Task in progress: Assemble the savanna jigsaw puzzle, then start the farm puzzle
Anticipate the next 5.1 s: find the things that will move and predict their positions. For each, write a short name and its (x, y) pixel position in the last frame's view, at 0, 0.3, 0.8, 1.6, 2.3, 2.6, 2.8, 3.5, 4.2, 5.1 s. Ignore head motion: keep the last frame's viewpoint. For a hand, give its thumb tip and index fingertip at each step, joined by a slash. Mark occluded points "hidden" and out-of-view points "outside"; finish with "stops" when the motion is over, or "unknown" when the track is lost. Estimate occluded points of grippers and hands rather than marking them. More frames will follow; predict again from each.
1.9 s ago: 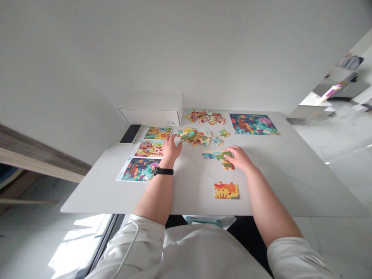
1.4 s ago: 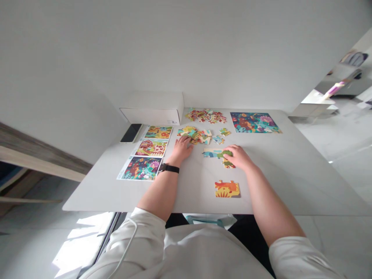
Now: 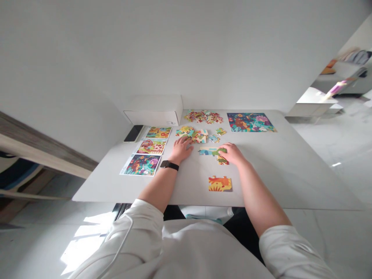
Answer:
green and cream puzzle piece: hidden hidden hidden hidden hidden (190, 125) (192, 128) (187, 140) (189, 146) (183, 140)
left hand: (192, 147)/(192, 140) (190, 145)/(191, 140) (198, 140)/(202, 134) (204, 138)/(206, 132) (204, 133)/(202, 133) (194, 127)/(193, 124) (194, 132)/(192, 126) (191, 139)/(189, 134) (190, 145)/(189, 140) (185, 138)/(183, 134)
right hand: (220, 152)/(217, 150) (220, 151)/(218, 150) (220, 150)/(218, 149) (224, 145)/(221, 143) (224, 145)/(221, 144) (223, 145)/(220, 145) (223, 145)/(220, 145) (223, 146)/(221, 146) (224, 147)/(222, 147) (220, 148)/(217, 147)

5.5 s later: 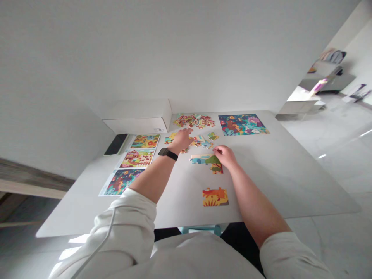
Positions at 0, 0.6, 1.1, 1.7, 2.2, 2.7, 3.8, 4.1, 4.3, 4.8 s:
blue, cream and red puzzle piece: hidden (197, 132) (177, 147) (182, 153) (186, 159) (187, 160) (189, 161) (192, 160) (190, 161) (190, 161)
left hand: (192, 140)/(192, 131) (197, 136)/(198, 134) (177, 147)/(176, 143) (185, 159)/(183, 144) (187, 165)/(187, 152) (187, 165)/(188, 153) (189, 166)/(195, 163) (193, 168)/(197, 161) (186, 160)/(188, 152) (176, 154)/(179, 149)
right hand: (216, 151)/(212, 151) (215, 152)/(212, 152) (216, 152)/(214, 152) (216, 153)/(214, 152) (206, 161)/(202, 158) (196, 172)/(190, 164) (213, 163)/(208, 158) (216, 161)/(211, 157) (216, 161)/(211, 157) (214, 160)/(209, 156)

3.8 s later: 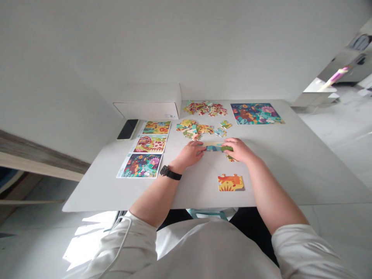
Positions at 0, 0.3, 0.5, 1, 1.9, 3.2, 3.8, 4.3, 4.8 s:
green and cream puzzle piece: (189, 135) (189, 135) (188, 136) (187, 138) (192, 137) (208, 144) (192, 137) (193, 146) (193, 148)
left hand: (202, 153)/(207, 150) (206, 154)/(210, 148) (199, 146)/(201, 139) (187, 141)/(191, 135) (191, 141)/(192, 135) (211, 149)/(211, 141) (193, 143)/(195, 133) (195, 151)/(198, 146) (196, 152)/(198, 147)
right hand: (225, 151)/(220, 146) (228, 150)/(223, 145) (229, 149)/(223, 145) (226, 147)/(222, 144) (225, 147)/(220, 144) (216, 143)/(215, 149) (221, 142)/(218, 144) (220, 145)/(216, 146) (215, 152)/(212, 150)

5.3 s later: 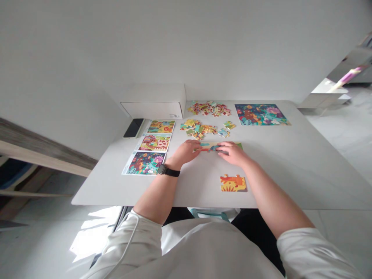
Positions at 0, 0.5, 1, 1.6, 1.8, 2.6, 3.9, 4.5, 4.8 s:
left hand: (200, 151)/(203, 149) (216, 166)/(220, 162) (228, 187)/(235, 186) (231, 189)/(239, 187) (230, 177)/(234, 174) (200, 144)/(202, 140) (205, 144)/(203, 136) (202, 144)/(201, 138) (202, 145)/(198, 136)
right hand: (218, 153)/(214, 150) (245, 127)/(238, 132) (251, 124)/(245, 131) (251, 125)/(245, 132) (251, 126)/(246, 132) (228, 133)/(226, 130) (215, 131)/(214, 123) (218, 131)/(220, 125) (207, 134)/(205, 126)

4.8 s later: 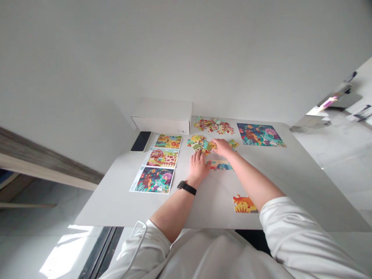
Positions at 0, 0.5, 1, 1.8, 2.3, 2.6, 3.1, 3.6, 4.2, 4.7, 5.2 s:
green treetop puzzle piece: hidden hidden (193, 146) (194, 148) (208, 160) (212, 162) (214, 162) (213, 161) (198, 157) (198, 162) (198, 162)
yellow patterned puzzle piece: (212, 145) (227, 142) hidden hidden hidden hidden hidden hidden hidden hidden hidden
left hand: (209, 161)/(205, 153) (211, 163)/(211, 155) (195, 150)/(193, 141) (192, 154)/(192, 144) (207, 165)/(207, 158) (212, 169)/(212, 161) (213, 166)/(210, 170) (216, 170)/(210, 160) (199, 163)/(199, 157) (197, 166)/(200, 163) (197, 166)/(200, 163)
right hand: (212, 150)/(210, 142) (226, 147)/(226, 138) (219, 150)/(213, 143) (219, 152)/(214, 147) (226, 160)/(224, 157) (217, 167)/(218, 167) (218, 167)/(221, 168) (217, 166)/(219, 170) (220, 164)/(219, 166) stops

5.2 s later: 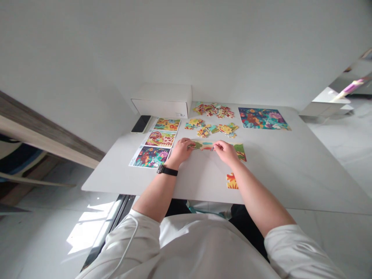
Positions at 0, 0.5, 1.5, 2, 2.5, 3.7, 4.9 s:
yellow and brown puzzle piece: hidden hidden hidden (204, 133) (205, 133) (203, 143) (204, 146)
left hand: (193, 147)/(196, 145) (192, 148)/(196, 145) (198, 150)/(201, 145) (193, 140)/(196, 137) (185, 132)/(191, 141) (203, 146)/(200, 147) (192, 138)/(191, 142)
right hand: (214, 146)/(213, 147) (214, 147)/(212, 148) (211, 151)/(209, 152) (210, 153)/(209, 152) (208, 136)/(204, 131) (205, 144)/(208, 145) (205, 146)/(208, 147)

